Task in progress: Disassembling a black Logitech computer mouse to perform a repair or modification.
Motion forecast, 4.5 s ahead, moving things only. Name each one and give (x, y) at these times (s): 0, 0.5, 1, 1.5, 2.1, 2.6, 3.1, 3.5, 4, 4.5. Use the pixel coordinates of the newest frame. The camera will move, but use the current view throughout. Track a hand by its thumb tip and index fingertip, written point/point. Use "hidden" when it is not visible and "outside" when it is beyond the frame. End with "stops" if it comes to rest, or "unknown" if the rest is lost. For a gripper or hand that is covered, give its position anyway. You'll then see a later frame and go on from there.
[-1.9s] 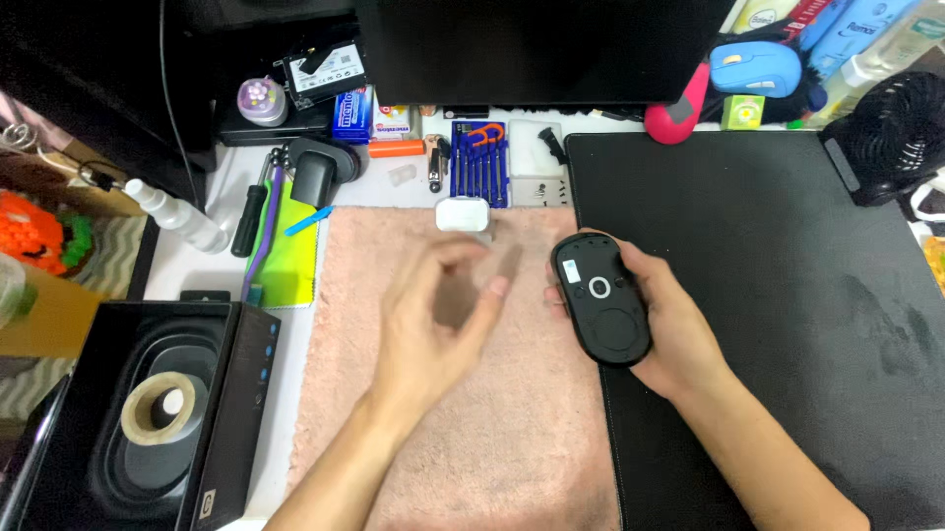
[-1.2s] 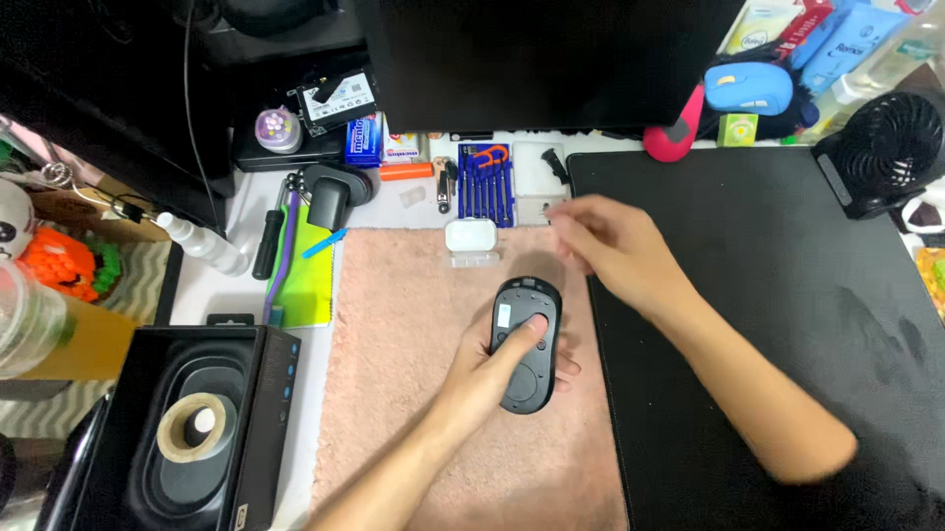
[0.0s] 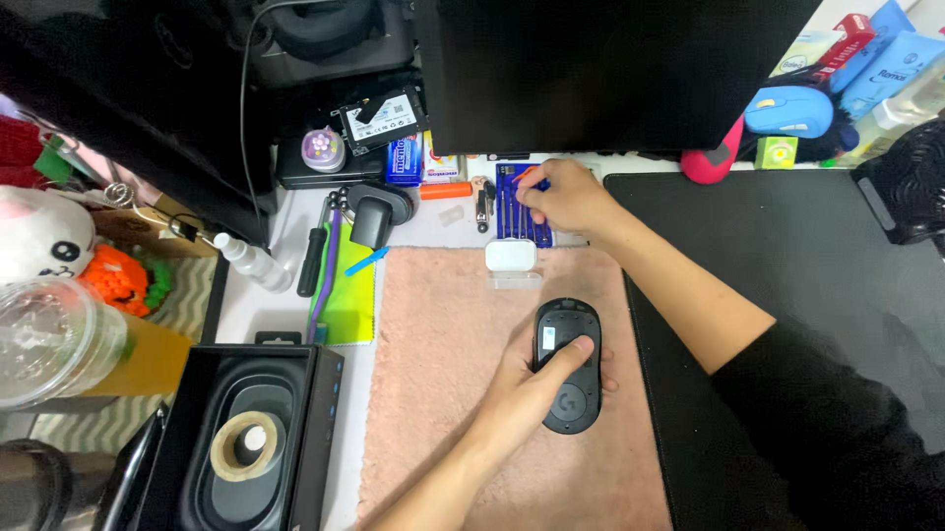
black Logitech mouse: (569, 366) (566, 364) (562, 360) (555, 380) (579, 398) stops
small silver precision screwdriver: (529, 209) (561, 200) (626, 296) (635, 279) (634, 327) (611, 344) (610, 350) stops
left hand: (588, 336)/(588, 330) (597, 338)/(600, 326) (531, 307)/(585, 319) (533, 324)/(564, 324) (569, 352)/(588, 322) (600, 461)/(588, 346) (607, 444)/(588, 343) (606, 441)/(588, 346) (605, 436)/(590, 341) (606, 440)/(590, 338)
right hand: (518, 197)/(520, 193) (575, 177)/(570, 188) (620, 287)/(618, 284) (630, 289)/(628, 264) (626, 326)/(629, 321) (602, 348)/(608, 339) (601, 354)/(608, 342) (599, 352)/(606, 342) (597, 350)/(599, 338) (605, 349)/(595, 342)

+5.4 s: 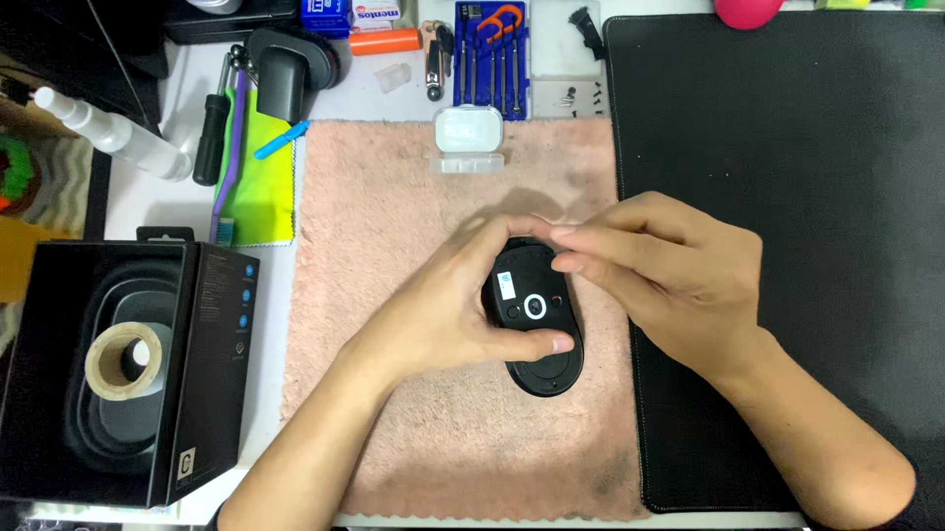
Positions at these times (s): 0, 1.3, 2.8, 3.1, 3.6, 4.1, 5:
black Logitech mouse: (536, 314) (537, 317) (542, 318) (541, 319) (542, 319) (541, 319) (560, 299)
small silver precision screwdriver: (571, 248) (574, 246) (567, 250) (559, 250) (566, 249) (580, 235) (664, 175)
left hand: (562, 350)/(555, 239) (566, 355)/(560, 239) (572, 356)/(559, 231) (569, 357)/(558, 232) (568, 357)/(558, 235) (569, 357)/(558, 235) (580, 305)/(573, 258)
right hand: (559, 257)/(553, 231) (565, 248)/(584, 222) (549, 253)/(545, 227) (566, 251)/(558, 217) (558, 251)/(556, 236) (593, 228)/(582, 203) (662, 161)/(669, 123)

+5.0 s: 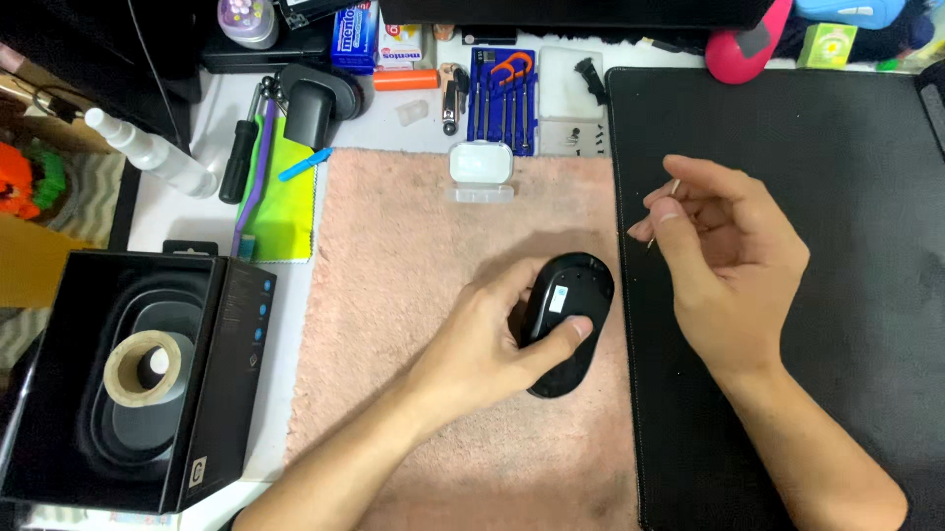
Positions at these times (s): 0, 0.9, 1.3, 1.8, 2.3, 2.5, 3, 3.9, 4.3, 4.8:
black Logitech mouse: (565, 323) (508, 270) (485, 256) (436, 299) stops
small clear hinged plastic case: (481, 171) (481, 171) (481, 171) (481, 171) (481, 171) (496, 179) (537, 219) (541, 220) (534, 216) (530, 218)
small clear plastic bag: hidden hidden hidden hidden hidden hidden hidden (543, 206) (537, 187) (533, 183)
tiny black screws: hidden (554, 284) (554, 284) hidden hidden hidden hidden hidden hidden (561, 241)
left hand: (586, 328)/(579, 285) (516, 290)/(544, 229) (510, 253)/(498, 203) (465, 233)/(449, 220) (519, 195)/(435, 113) (508, 218)/(461, 121) (504, 262)/(527, 145) (515, 208)/(512, 198) (503, 194)/(502, 184) (502, 192)/(502, 182)
right hand: (661, 200)/(667, 168) (661, 198)/(667, 166) (600, 270)/(560, 257) (554, 284)/(548, 284) (570, 265)/(574, 259) (589, 247)/(594, 238) (574, 239)/(576, 236) (570, 244)/(574, 243) (580, 223)/(582, 223) (567, 219)/(571, 218)

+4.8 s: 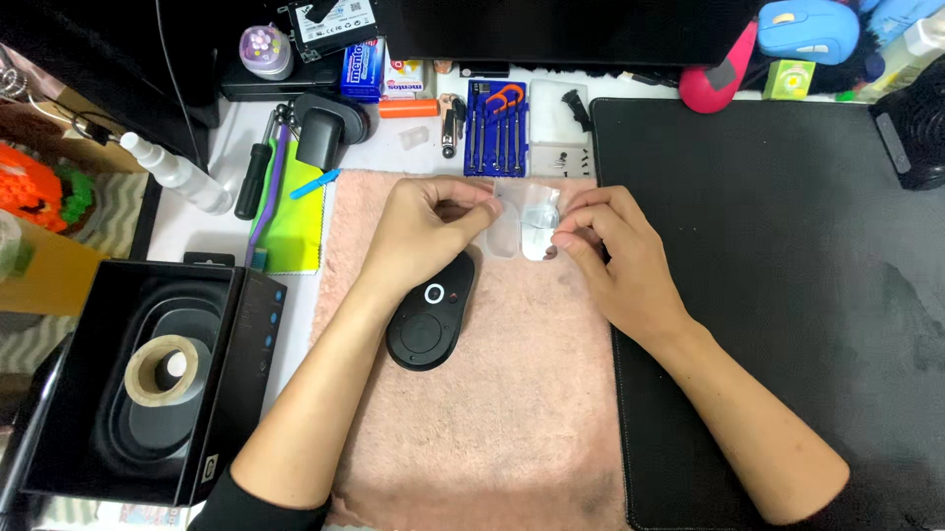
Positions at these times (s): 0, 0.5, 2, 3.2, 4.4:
black Logitech mouse: (433, 304) (433, 304) (514, 330) (528, 343) (529, 342)
small silver precision screwdriver: hidden hidden (592, 285) (563, 290) (559, 280)
small clear plastic bag: (526, 201) (501, 179) (489, 177) stops
left hand: (498, 209)/(497, 200) (471, 196)/(472, 186) (558, 332)/(550, 286) (549, 326)/(551, 276) (546, 322)/(552, 264)
right hand: (556, 233)/(560, 232) (553, 235)/(554, 234) (575, 289)/(595, 267) (553, 283)/(555, 282) (576, 278)/(561, 257)

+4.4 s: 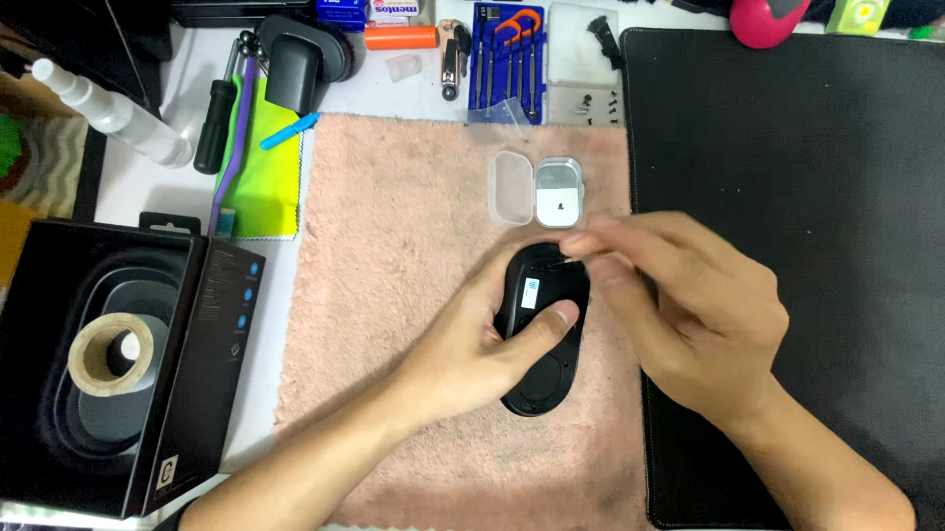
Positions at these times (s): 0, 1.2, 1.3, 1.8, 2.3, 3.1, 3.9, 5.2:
small silver precision screwdriver: (589, 257) (655, 206) (630, 213) (637, 253) (602, 268) (610, 276) (634, 261) (594, 263)
left hand: (568, 306)/(576, 235) (563, 323)/(569, 244) (562, 320)/(567, 246) (559, 305)/(563, 248) (559, 306)/(567, 255) (571, 325)/(578, 261) (571, 331)/(586, 261) (563, 308)/(576, 241)
right hand: (610, 254)/(593, 228) (634, 219)/(652, 159) (639, 220)/(631, 167) (651, 251)/(643, 242) (582, 270)/(598, 256) (595, 271)/(608, 262) (627, 237)/(640, 237) (602, 270)/(596, 224)

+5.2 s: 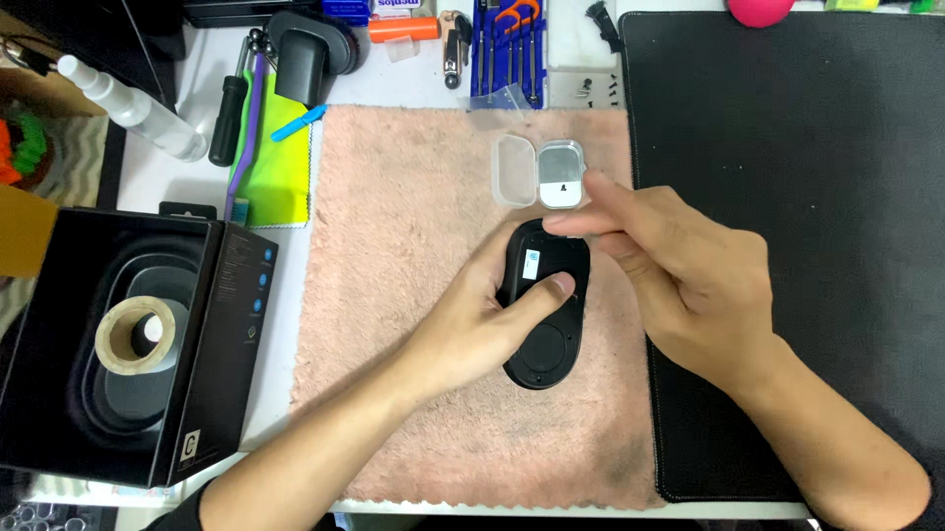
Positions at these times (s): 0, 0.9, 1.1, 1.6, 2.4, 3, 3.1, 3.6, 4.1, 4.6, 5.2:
black Logitech mouse: (545, 302) (547, 305) (547, 305) (546, 305) (551, 312) (547, 308) (546, 308) (549, 309) (548, 308) (540, 254) (562, 171)
small silver precision screwdriver: (595, 226) (609, 249) (601, 251) (595, 250) (594, 251) (584, 247) (586, 248) (591, 243) (605, 234) (730, 144) (766, 135)
left hand: (567, 275)/(578, 211) (568, 281)/(577, 229) (570, 285)/(578, 229) (570, 284)/(578, 230) (574, 294)/(572, 208) (572, 286)/(579, 206) (574, 285)/(579, 210) (572, 287)/(575, 210) (571, 285)/(579, 211) (516, 213)/(555, 150) (580, 206)/(593, 111)
right hand: (603, 234)/(595, 186) (590, 257)/(616, 245) (586, 259)/(602, 244) (582, 261)/(592, 242) (579, 252)/(587, 236) (587, 255)/(572, 232) (576, 258)/(573, 243) (589, 249)/(620, 222) (615, 238)/(624, 217) (747, 135)/(785, 88) (781, 125)/(821, 81)

